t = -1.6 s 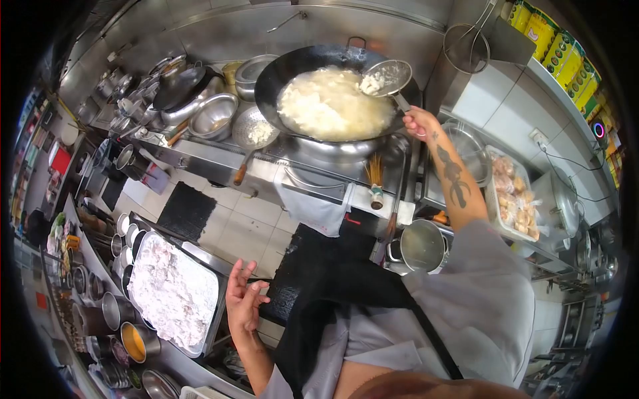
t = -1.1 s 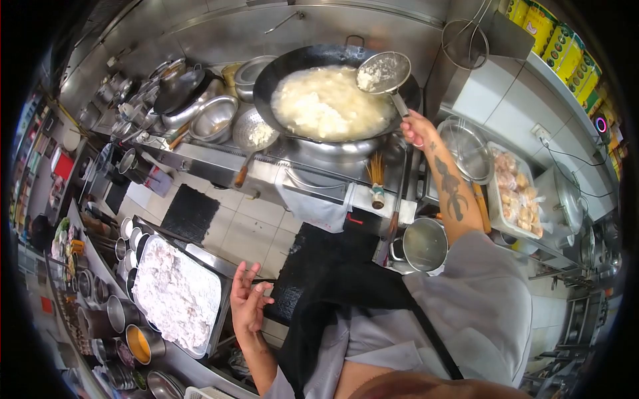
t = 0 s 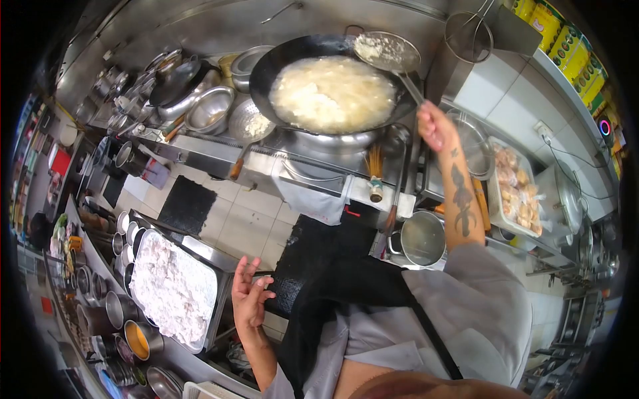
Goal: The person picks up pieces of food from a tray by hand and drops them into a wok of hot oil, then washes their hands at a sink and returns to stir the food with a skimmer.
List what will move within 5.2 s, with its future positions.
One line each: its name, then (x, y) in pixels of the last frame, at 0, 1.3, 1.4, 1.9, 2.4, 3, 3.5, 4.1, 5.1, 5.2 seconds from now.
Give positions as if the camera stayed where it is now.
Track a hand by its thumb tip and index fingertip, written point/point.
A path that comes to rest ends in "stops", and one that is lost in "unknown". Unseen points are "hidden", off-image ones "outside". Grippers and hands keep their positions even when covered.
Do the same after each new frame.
metal mesh skimmer: (387, 53) (231, 105) (240, 116) (223, 113) (231, 67) (310, 122) (315, 108) (339, 64) (359, 113) (356, 107)
right hand: (424, 107)/(422, 102) (259, 149)/(255, 140) (265, 154)/(264, 147) (254, 157)/(254, 153) (292, 104)/(286, 93) (398, 135)/(388, 132) (371, 123)/(373, 122) (414, 90)/(403, 87) (405, 113)/(405, 112) (379, 108)/(388, 111)

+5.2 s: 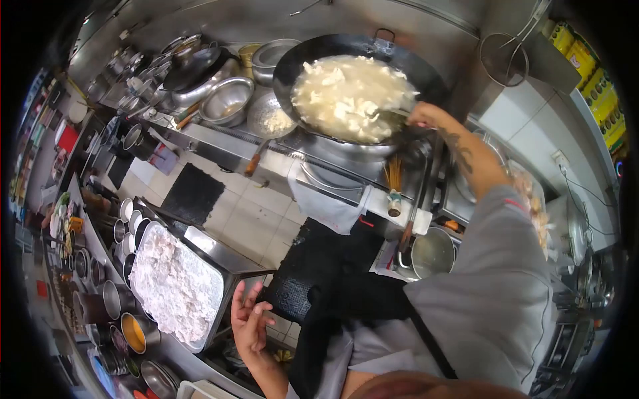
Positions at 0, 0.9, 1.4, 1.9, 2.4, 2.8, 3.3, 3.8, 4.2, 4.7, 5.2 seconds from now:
metal mesh skimmer: (385, 118) (399, 93) (410, 77) (427, 108) (359, 105) (379, 95) (412, 94) (404, 97) (405, 94) (395, 96) (268, 60)
left hand: (262, 306)/(243, 283) (262, 307)/(245, 281) (265, 300)/(251, 272) (266, 294)/(252, 266) (268, 300)/(250, 275) (272, 302)/(254, 276) (266, 300)/(253, 273) (263, 299)/(249, 270) (264, 293)/(253, 264) (261, 295)/(248, 268) (239, 328)/(219, 302)
right hand: (410, 121)/(419, 125) (431, 126)/(437, 129) (443, 126)/(436, 114) (461, 131)/(460, 130) (399, 117)/(403, 119) (424, 126)/(421, 122) (442, 144)/(439, 136) (440, 149)/(439, 142) (446, 147)/(440, 138) (432, 145)/(434, 142) (288, 120)/(287, 115)

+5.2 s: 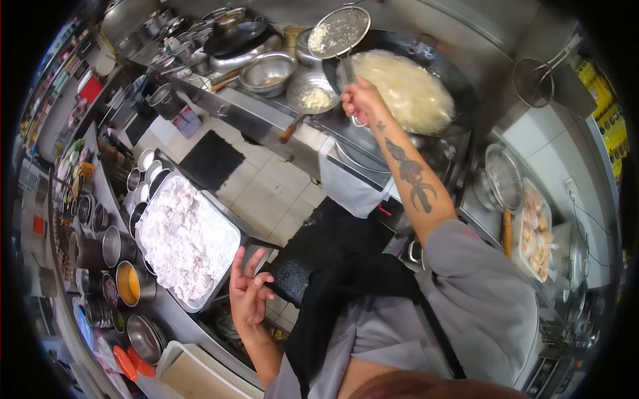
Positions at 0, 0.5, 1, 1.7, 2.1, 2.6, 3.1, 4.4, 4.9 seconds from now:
metal mesh skimmer: (339, 33) (308, 77) (299, 69) (414, 50) (474, 88) (438, 91) (457, 95) (436, 103) (472, 100)
left hand: (262, 278)/(243, 249) (239, 297)/(221, 276) (242, 295)/(222, 273) (275, 268)/(254, 237) (289, 258)/(269, 230) (300, 259)/(275, 234) (308, 254)/(286, 225) (305, 263)/(280, 233) (307, 255)/(287, 225)
right hand: (346, 89)/(346, 85) (320, 124)/(322, 120) (309, 120)/(309, 116) (445, 94)/(441, 100) (490, 117)/(486, 118) (451, 110)/(452, 114) (484, 127)/(482, 131) (461, 128)/(463, 129) (484, 136)/(481, 135)

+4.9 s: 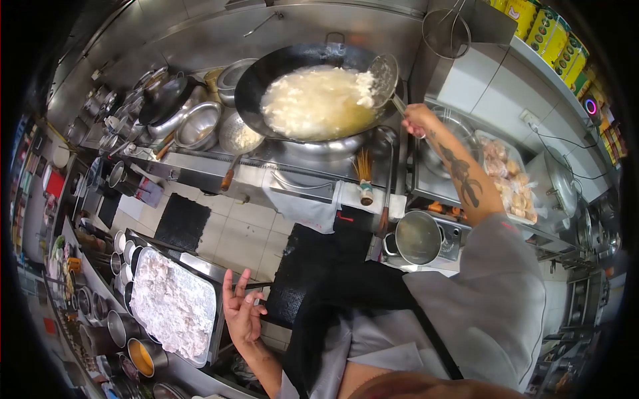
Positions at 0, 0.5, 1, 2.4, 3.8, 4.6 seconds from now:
metal mesh skimmer: (380, 82) (374, 71) (336, 69) (315, 123) (355, 68) (280, 108)
left hand: (253, 295)/(231, 272) (248, 301)/(226, 277) (246, 299)/(223, 277) (246, 291)/(223, 269) (239, 285)/(227, 269) (235, 296)/(222, 282)
right hand: (405, 112)/(403, 112) (414, 107)/(410, 111) (378, 105)/(381, 112) (375, 131)/(371, 132) (415, 102)/(408, 99) (347, 125)/(339, 127)

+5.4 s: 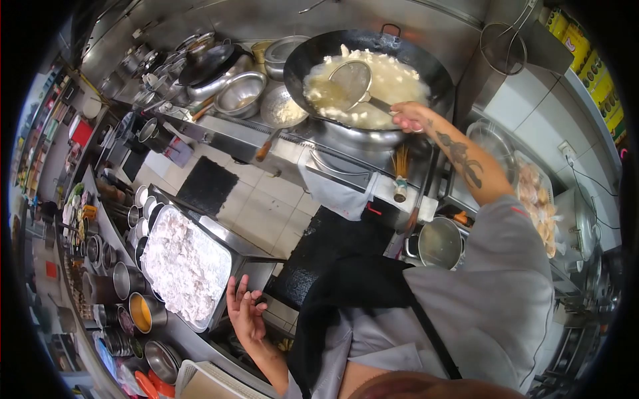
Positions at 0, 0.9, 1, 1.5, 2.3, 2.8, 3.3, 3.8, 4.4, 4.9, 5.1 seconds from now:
metal mesh skimmer: (348, 85) (348, 72) (343, 74) (339, 82) (327, 83) (334, 79) (326, 78) (331, 87) (329, 86) (323, 74) (331, 78)
left hand: (248, 294)/(233, 279) (252, 282)/(237, 264) unknown
right hand: (392, 109)/(393, 117) (396, 111)/(393, 117) (392, 114)/(388, 118) (387, 119)/(381, 121) (369, 109)/(368, 113) (363, 106)/(362, 109) (354, 103)/(352, 109) (377, 116)/(375, 122) (359, 109)/(358, 113) (361, 100)/(359, 105) (364, 102)/(362, 107)

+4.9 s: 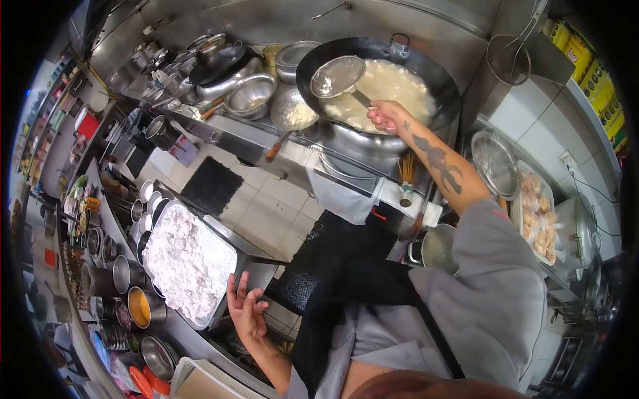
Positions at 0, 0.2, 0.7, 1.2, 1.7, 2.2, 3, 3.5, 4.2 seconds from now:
metal mesh skimmer: (337, 78) (345, 83) (341, 80) (328, 69) (294, 57) (275, 88) (334, 29) (442, 82) (434, 60)
left hand: (253, 293)/(234, 277) (253, 288)/(234, 270) (250, 296)/(231, 279) (251, 285)/(231, 268) (241, 294)/(223, 277) (230, 312)/(214, 300) (249, 283)/(231, 264) (282, 277)/(269, 257) (293, 270)/(279, 249)
right hand: (372, 105)/(370, 109) (376, 107)/(374, 112) (358, 98)/(355, 102) (362, 97)/(360, 100) (317, 90)/(314, 95) (293, 133)/(296, 133) (367, 76)/(365, 81) (463, 109)/(462, 113) (468, 98)/(464, 101)

